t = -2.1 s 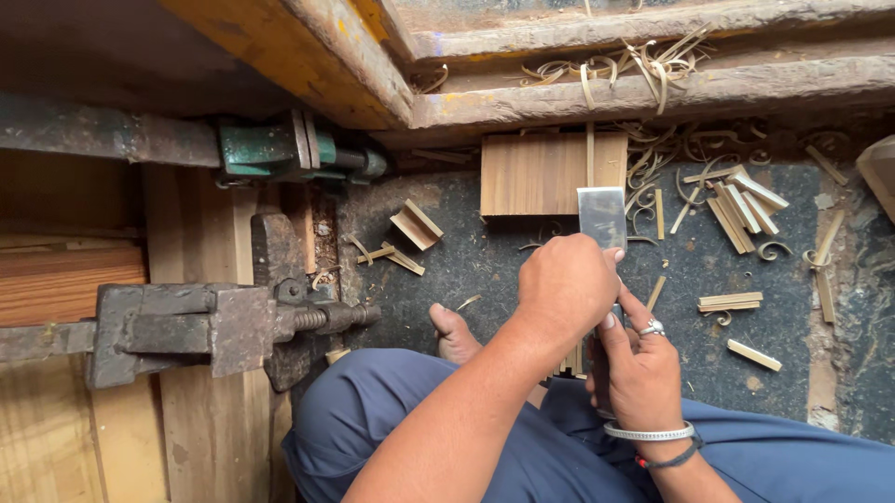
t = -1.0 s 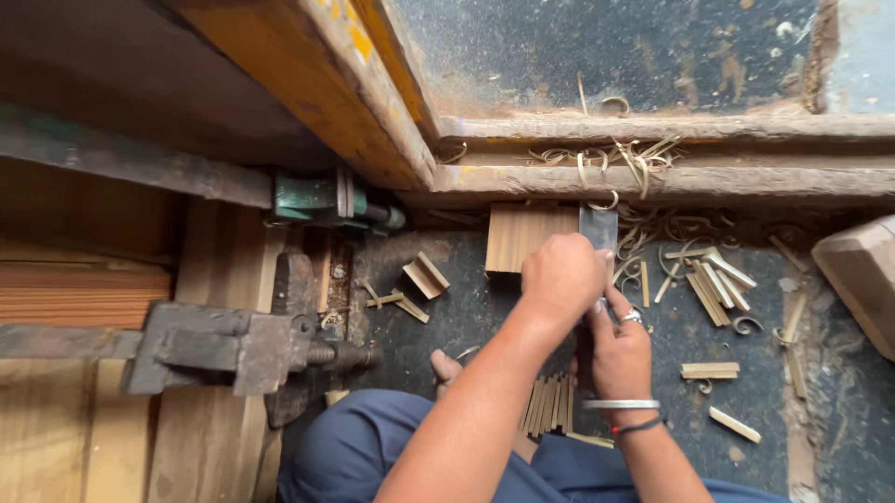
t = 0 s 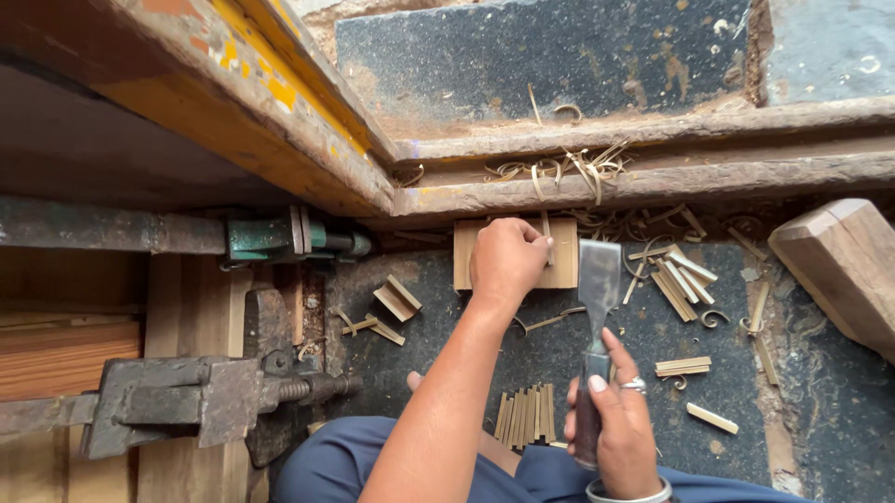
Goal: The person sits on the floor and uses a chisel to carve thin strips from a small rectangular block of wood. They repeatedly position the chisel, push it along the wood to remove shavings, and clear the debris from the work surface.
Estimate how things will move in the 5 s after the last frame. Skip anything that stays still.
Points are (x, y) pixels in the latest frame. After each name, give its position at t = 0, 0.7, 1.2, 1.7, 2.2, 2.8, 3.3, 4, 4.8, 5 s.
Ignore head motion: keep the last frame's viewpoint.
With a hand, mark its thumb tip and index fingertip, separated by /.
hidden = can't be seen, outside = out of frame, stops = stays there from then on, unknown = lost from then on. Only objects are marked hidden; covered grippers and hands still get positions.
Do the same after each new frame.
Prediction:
wide chisel with dark handle: (597, 321) (570, 306) (564, 260) (598, 288) (572, 298) (566, 247) (647, 303) (617, 313) (563, 309) (561, 305)
left hand: (549, 240)/(541, 247) (584, 324)/(561, 348) (579, 275)/(567, 295) (617, 315)/(594, 342) (593, 325)/(577, 344) (582, 268)/(571, 283) (545, 228)/(528, 236) (565, 255)/(544, 253) (580, 328)/(557, 348) (577, 328)/(555, 346)
right hand: (596, 378)/(605, 335) (578, 381)/(583, 357) (572, 329)/(580, 295) (602, 360)/(599, 325) (584, 377)/(584, 352) (567, 312)/(569, 288) (642, 344)/(651, 309) (611, 362)/(624, 329) (577, 383)/(577, 351) (568, 380)/(572, 348)

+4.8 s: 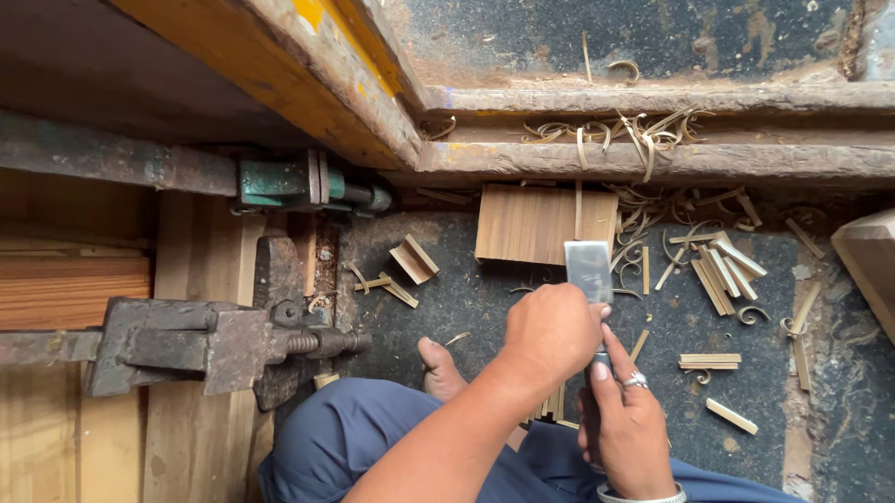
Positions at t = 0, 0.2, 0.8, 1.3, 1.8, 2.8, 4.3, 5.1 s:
wide chisel with dark handle: (592, 286) (589, 283) (587, 269) (588, 222) (683, 318) (587, 278) (708, 304) (643, 305)
left hand: (607, 309)/(579, 326) (604, 309)/(577, 324) (603, 299)/(580, 311) (599, 235)/(574, 247) (596, 208)/(569, 219) (606, 308)/(574, 323) (587, 218)/(561, 208) (591, 218)/(564, 237)
right hand: (597, 364)/(600, 331) (588, 361)/(595, 328) (589, 348)/(594, 315) (580, 287)/(589, 252) (683, 352)/(691, 319) (579, 369)/(594, 327) (713, 342)/(727, 310) (639, 344)/(650, 313)

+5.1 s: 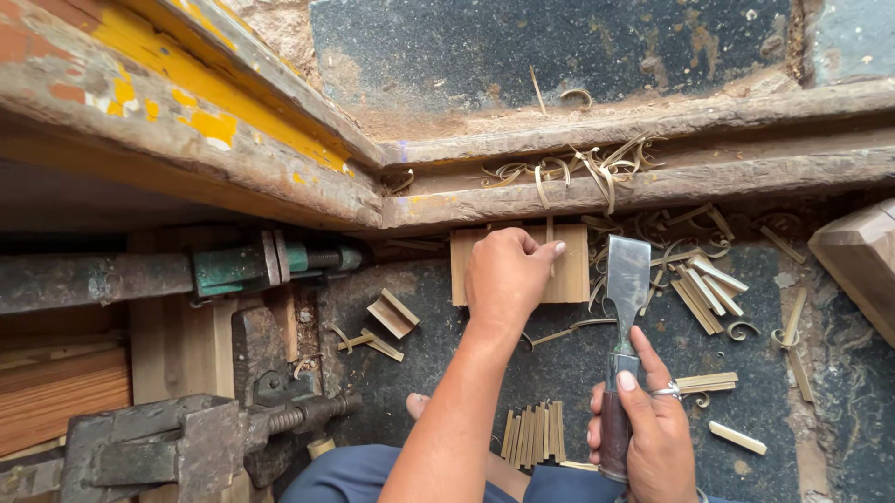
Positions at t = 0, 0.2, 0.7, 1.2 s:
wide chisel with dark handle: (625, 328) (623, 331) (612, 340) (579, 306)
left hand: (560, 248)/(537, 269) (555, 243)/(539, 264) (573, 253)/(559, 288) (596, 330)/(570, 342)
right hand: (625, 371)/(635, 334) (624, 372)/(635, 336) (618, 384)/(625, 342) (596, 394)/(598, 356)

